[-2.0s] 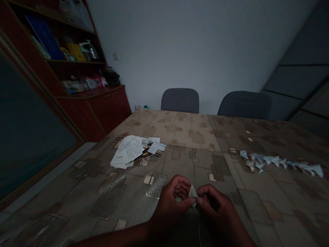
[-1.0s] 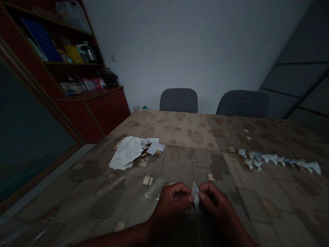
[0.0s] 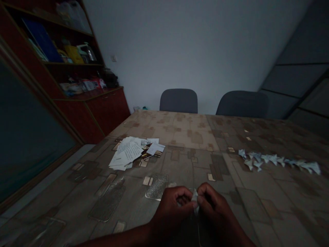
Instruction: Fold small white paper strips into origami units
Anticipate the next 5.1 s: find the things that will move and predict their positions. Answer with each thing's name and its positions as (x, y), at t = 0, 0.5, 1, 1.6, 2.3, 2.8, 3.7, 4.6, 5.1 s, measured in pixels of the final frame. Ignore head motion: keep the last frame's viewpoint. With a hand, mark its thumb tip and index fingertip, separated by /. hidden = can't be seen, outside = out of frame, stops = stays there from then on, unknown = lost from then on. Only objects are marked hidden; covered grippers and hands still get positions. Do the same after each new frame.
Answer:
small folded white paper: (195, 200) (195, 206) (196, 210) (194, 201) (195, 197) (194, 189) (196, 205) (199, 206) (200, 206)
left hand: (195, 203)/(194, 206) (195, 209)/(193, 214) (194, 212)/(192, 215) (192, 200)/(190, 201) (191, 198)/(190, 200) (191, 190)/(186, 190) (196, 208)/(195, 214) (189, 204)/(193, 206) (198, 226)/(199, 221)
right hand: (197, 196)/(201, 203) (196, 201)/(198, 206) (195, 198)/(201, 208) (200, 197)/(207, 208) (199, 198)/(205, 210) (197, 199)/(200, 208) (198, 200)/(199, 207) (198, 194)/(202, 201) (199, 195)/(202, 198)

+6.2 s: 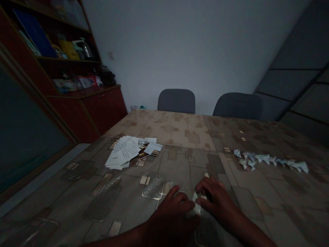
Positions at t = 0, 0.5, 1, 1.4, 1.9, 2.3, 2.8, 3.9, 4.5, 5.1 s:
small folded white paper: (196, 203) (196, 202) (196, 205) (195, 204) (194, 203) (194, 202) (193, 201) (196, 196) (193, 194) (192, 196)
left hand: (194, 229)/(199, 221) (195, 228)/(200, 219) (190, 237)/(199, 223) (185, 214)/(191, 218) (176, 204)/(186, 212) (180, 200)/(188, 208) (188, 209)/(189, 205) (187, 191)/(189, 192) (189, 195)/(189, 201) (192, 190)/(189, 202)
right hand: (199, 198)/(197, 195) (200, 196)/(200, 195) (202, 200)/(200, 197) (201, 200)/(201, 204) (202, 212)/(198, 207) (202, 212)/(198, 207) (196, 207)/(195, 206) (202, 197)/(202, 202) (197, 201)/(199, 207) (195, 200)/(199, 212)

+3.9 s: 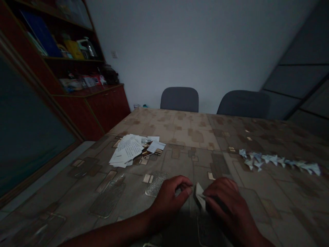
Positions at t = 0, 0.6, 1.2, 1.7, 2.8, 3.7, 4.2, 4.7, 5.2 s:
left hand: (190, 190)/(193, 191) (193, 194)/(193, 200) (196, 189)/(192, 201) (192, 198)/(198, 197) (190, 213)/(194, 212) (189, 213)/(192, 213) (188, 206)/(191, 199) (192, 198)/(192, 187) (194, 194)/(192, 194)
right hand: (206, 197)/(206, 201) (201, 200)/(203, 206) (199, 199)/(203, 211) (207, 199)/(207, 204) (209, 195)/(209, 197) (206, 192)/(205, 196) (202, 206)/(198, 200) (199, 200)/(199, 199) (200, 204)/(198, 204)

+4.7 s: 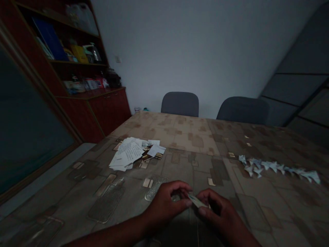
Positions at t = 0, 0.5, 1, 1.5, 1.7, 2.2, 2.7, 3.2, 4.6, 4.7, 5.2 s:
left hand: (192, 204)/(192, 193) (194, 200)/(192, 200) (191, 195)/(187, 198) (196, 201)/(191, 193) (197, 204)/(192, 193) (193, 201)/(191, 195) (195, 204)/(194, 194) (195, 199)/(192, 199) (197, 207)/(194, 196) stops

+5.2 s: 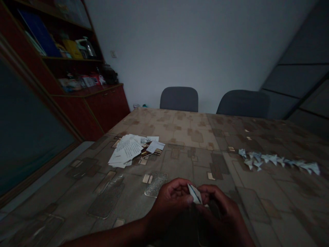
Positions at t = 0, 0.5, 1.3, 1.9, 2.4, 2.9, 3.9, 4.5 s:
small folded white paper: (195, 194) (195, 195) (193, 193) (195, 197) (195, 197) (197, 197) (197, 200) (195, 201)
left hand: (195, 200)/(194, 190) (193, 196)/(190, 189) (192, 198)/(192, 187) (189, 196)/(191, 197) (191, 197)/(191, 192) (194, 197)/(194, 199) (194, 204)/(194, 206) (192, 198)/(191, 205)
right hand: (200, 204)/(197, 196) (202, 204)/(197, 196) (202, 201)/(201, 203) (204, 199)/(200, 201) (201, 197)/(201, 200) (200, 198)/(197, 197) (200, 200)/(200, 203) (202, 194)/(202, 196)

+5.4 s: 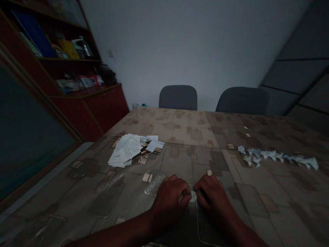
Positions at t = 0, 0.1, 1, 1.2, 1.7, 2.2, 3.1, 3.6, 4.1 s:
small folded white paper: (193, 196) (193, 196) (192, 196) (191, 197) (191, 197) (189, 198) (193, 193) (193, 192) (196, 189)
left hand: (188, 196)/(189, 197) (188, 196)/(189, 197) (186, 200)/(185, 206) (183, 203)/(184, 206) (186, 201)/(183, 206) (185, 201)/(185, 196) (188, 194)/(188, 199) (190, 193)/(188, 197) (192, 193)/(193, 182)
right hand: (200, 192)/(195, 194) (200, 192)/(195, 193) (205, 193)/(200, 199) (202, 197)/(200, 200) (196, 191)/(200, 198) (194, 198)/(194, 199) (198, 194)/(198, 203) (198, 194)/(199, 204) (198, 192)/(206, 203)

